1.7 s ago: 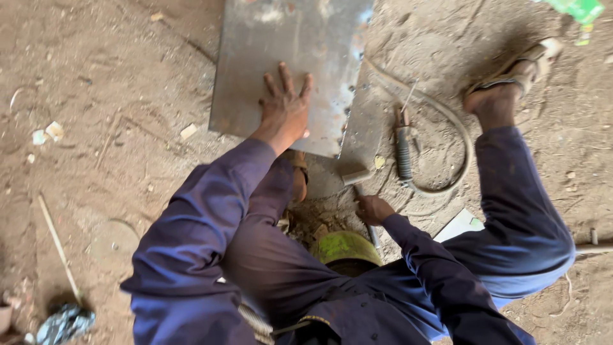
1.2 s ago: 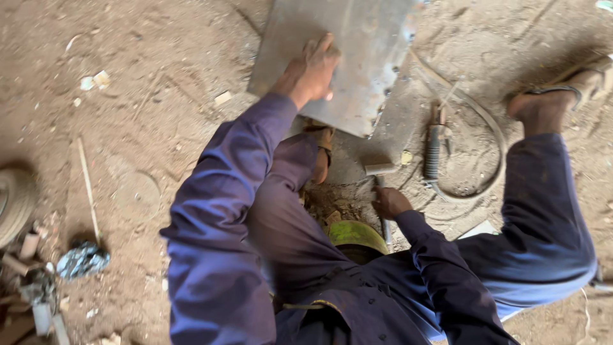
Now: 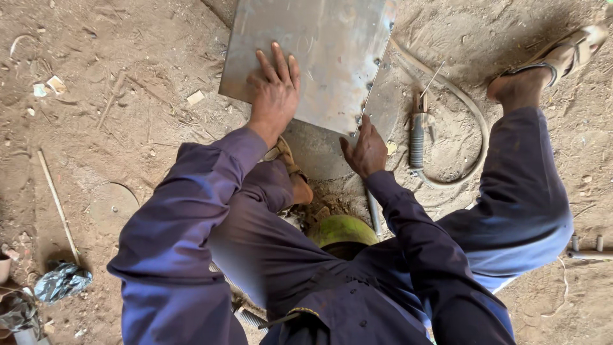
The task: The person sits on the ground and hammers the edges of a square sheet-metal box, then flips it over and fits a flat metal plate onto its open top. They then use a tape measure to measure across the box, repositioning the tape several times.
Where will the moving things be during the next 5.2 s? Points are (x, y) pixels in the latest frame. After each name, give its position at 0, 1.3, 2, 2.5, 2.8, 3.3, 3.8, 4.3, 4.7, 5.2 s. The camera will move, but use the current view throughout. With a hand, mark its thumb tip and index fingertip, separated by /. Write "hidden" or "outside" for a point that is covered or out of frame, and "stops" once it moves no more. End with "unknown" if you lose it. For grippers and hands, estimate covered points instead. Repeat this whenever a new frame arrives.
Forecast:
square sheet-metal box: (308, 58) (336, 87) (337, 90) (321, 89) (304, 92) (304, 87) (303, 84) (274, 84) (268, 80) (292, 90)
flat square metal plate: (478, 288) (478, 288) (478, 288) (478, 288) (478, 288) (478, 288) (478, 288) (478, 288) (491, 273) (504, 287)
left hand: (281, 80)/(290, 50) outside (320, 178)/(322, 167) (297, 171)/(296, 170) (274, 161)/(275, 162) (284, 157)/(290, 154) (302, 182)/(322, 147) (258, 175)/(268, 134) (257, 167)/(263, 132) (299, 178)/(314, 144)
right hand: (334, 131)/(365, 101) (438, 56)/(437, 74) (420, 73)/(419, 80) (396, 108)/(399, 116) (369, 124)/(388, 131) (418, 132)/(408, 118) (506, 278)/(506, 265) (462, 277)/(457, 274) (439, 275)/(427, 271) (464, 283)/(457, 280)

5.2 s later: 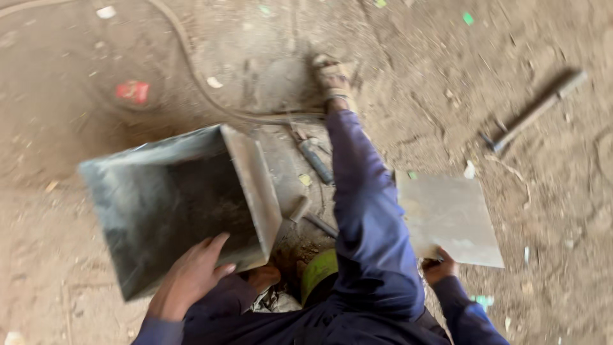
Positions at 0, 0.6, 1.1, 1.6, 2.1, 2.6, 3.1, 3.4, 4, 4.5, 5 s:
flat square metal plate: (448, 218) (510, 113) (258, 164) (166, 228) (163, 225) (159, 219) (160, 215) (159, 213) (157, 213) (159, 211) (154, 214)
left hand: (232, 266)/(226, 231) (234, 236)/(219, 207) (84, 235)/(89, 214) (125, 240)/(130, 230) (126, 236)/(124, 242) (124, 230)/(122, 236) (127, 224)/(123, 231) (125, 223)/(123, 228) (124, 223)/(122, 228) (123, 222)/(112, 226) (119, 224)/(118, 234)
right hand: (437, 234)/(431, 235) (556, 153)/(553, 139) (365, 168)/(358, 159) (276, 209)/(263, 207) (253, 219)/(257, 199) (254, 223)/(257, 189) (257, 215)/(256, 187) (257, 215)/(258, 185) (256, 217)/(257, 185) (261, 213)/(261, 186) (260, 218)/(255, 193)

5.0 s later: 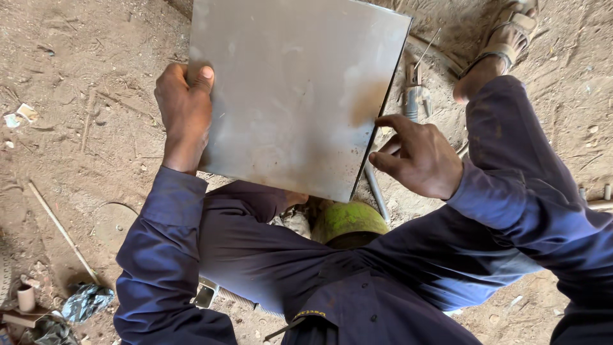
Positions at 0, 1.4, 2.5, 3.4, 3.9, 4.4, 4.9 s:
flat square metal plate: (295, 91) (300, 89) (308, 94) (315, 90) (315, 87) (312, 82) (285, 103)
left hand: (211, 67)/(203, 77) (214, 64)/(199, 68) (208, 56)/(207, 76) (219, 62)/(214, 71) (225, 69)/(206, 58) (234, 73)/(207, 65) (229, 85)/(196, 59)
right hand: (376, 157)/(379, 124) (352, 200)/(362, 173) (359, 189)/(370, 165) (361, 177)/(372, 158) (360, 178)/(372, 156) (358, 178)/(367, 155) (359, 181)/(366, 159)

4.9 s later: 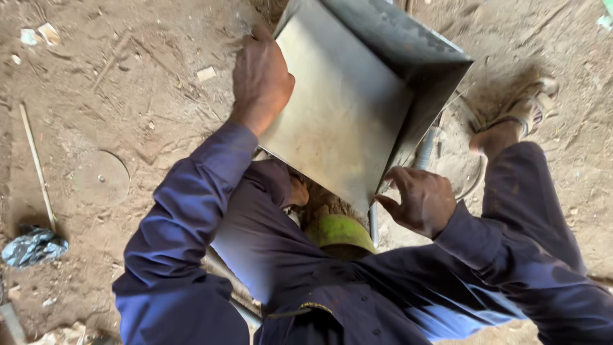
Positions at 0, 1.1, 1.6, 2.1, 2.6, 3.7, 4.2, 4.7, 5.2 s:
flat square metal plate: (330, 105) (354, 110) (348, 111) (345, 102) (347, 96) (343, 91) stops
left hand: (282, 73)/(261, 39) (264, 61)/(263, 69) (256, 178)/(264, 155) (297, 153)/(291, 133) (292, 148)/(282, 125) stops
right hand: (376, 198)/(388, 180) (399, 164)/(387, 157) (398, 164)/(387, 153) (393, 157)/(388, 172) (400, 162)/(411, 149) (392, 163)/(407, 145) (391, 164)/(408, 147) (396, 158)/(405, 148) (397, 160)/(407, 147)

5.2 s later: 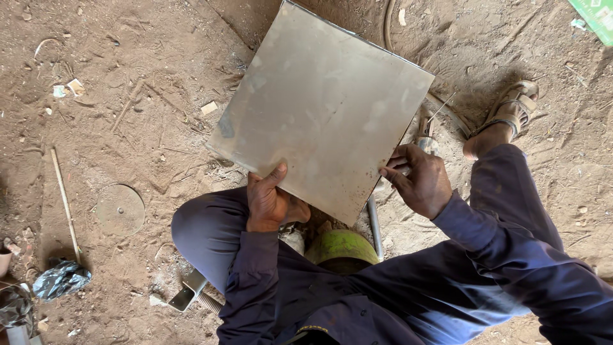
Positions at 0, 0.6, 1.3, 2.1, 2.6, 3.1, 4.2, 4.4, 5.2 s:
flat square metal plate: (322, 110) (319, 111) (347, 122) outside (537, 252) (559, 228) stops
green tape measure: hidden hidden hidden hidden hidden (325, 260) (335, 149) (337, 155) (348, 168)
left hand: (282, 166)/(274, 151) (282, 167)/(266, 146) (305, 186)/(309, 173) (320, 303)/(333, 295) (319, 285)/(321, 281) (320, 226)/(333, 233) (342, 170)/(342, 125) (344, 178)/(349, 134) (367, 175)/(351, 157)
right hand: (382, 169)/(391, 156) (378, 172)/(389, 157) (411, 168)/(410, 145) outside (493, 254)/(496, 254) (571, 207)/(578, 200) (356, 149)/(347, 141) (356, 158)/(348, 152) (356, 178)/(360, 163)

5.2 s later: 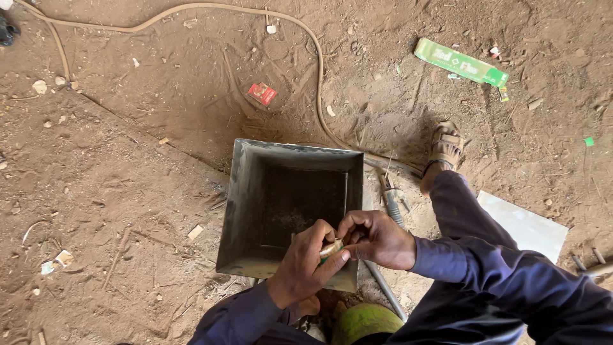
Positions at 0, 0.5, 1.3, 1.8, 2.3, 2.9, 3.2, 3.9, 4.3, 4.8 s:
green tape measure: (331, 250) (321, 232) (322, 232) (317, 232) (306, 227) (306, 227) (291, 225) (224, 237) (229, 244) (215, 256)
left hand: (347, 252)/(329, 241) (333, 232)/(323, 224) (336, 230)/(325, 217) (332, 230)/(323, 217) (318, 223)/(315, 211) (317, 226)/(315, 215) (300, 225)/(297, 216) (229, 228)/(229, 228) (232, 240)/(232, 245) (208, 254)/(213, 253)
right hand: (343, 255)/(341, 241) (367, 229)/(370, 220) (373, 225)/(376, 216) (371, 223)/(375, 215) (379, 212)/(383, 206) (381, 207)/(388, 200) (397, 194)/(397, 191) (372, 142)/(372, 140) (364, 145)/(364, 143) (377, 134)/(379, 135)

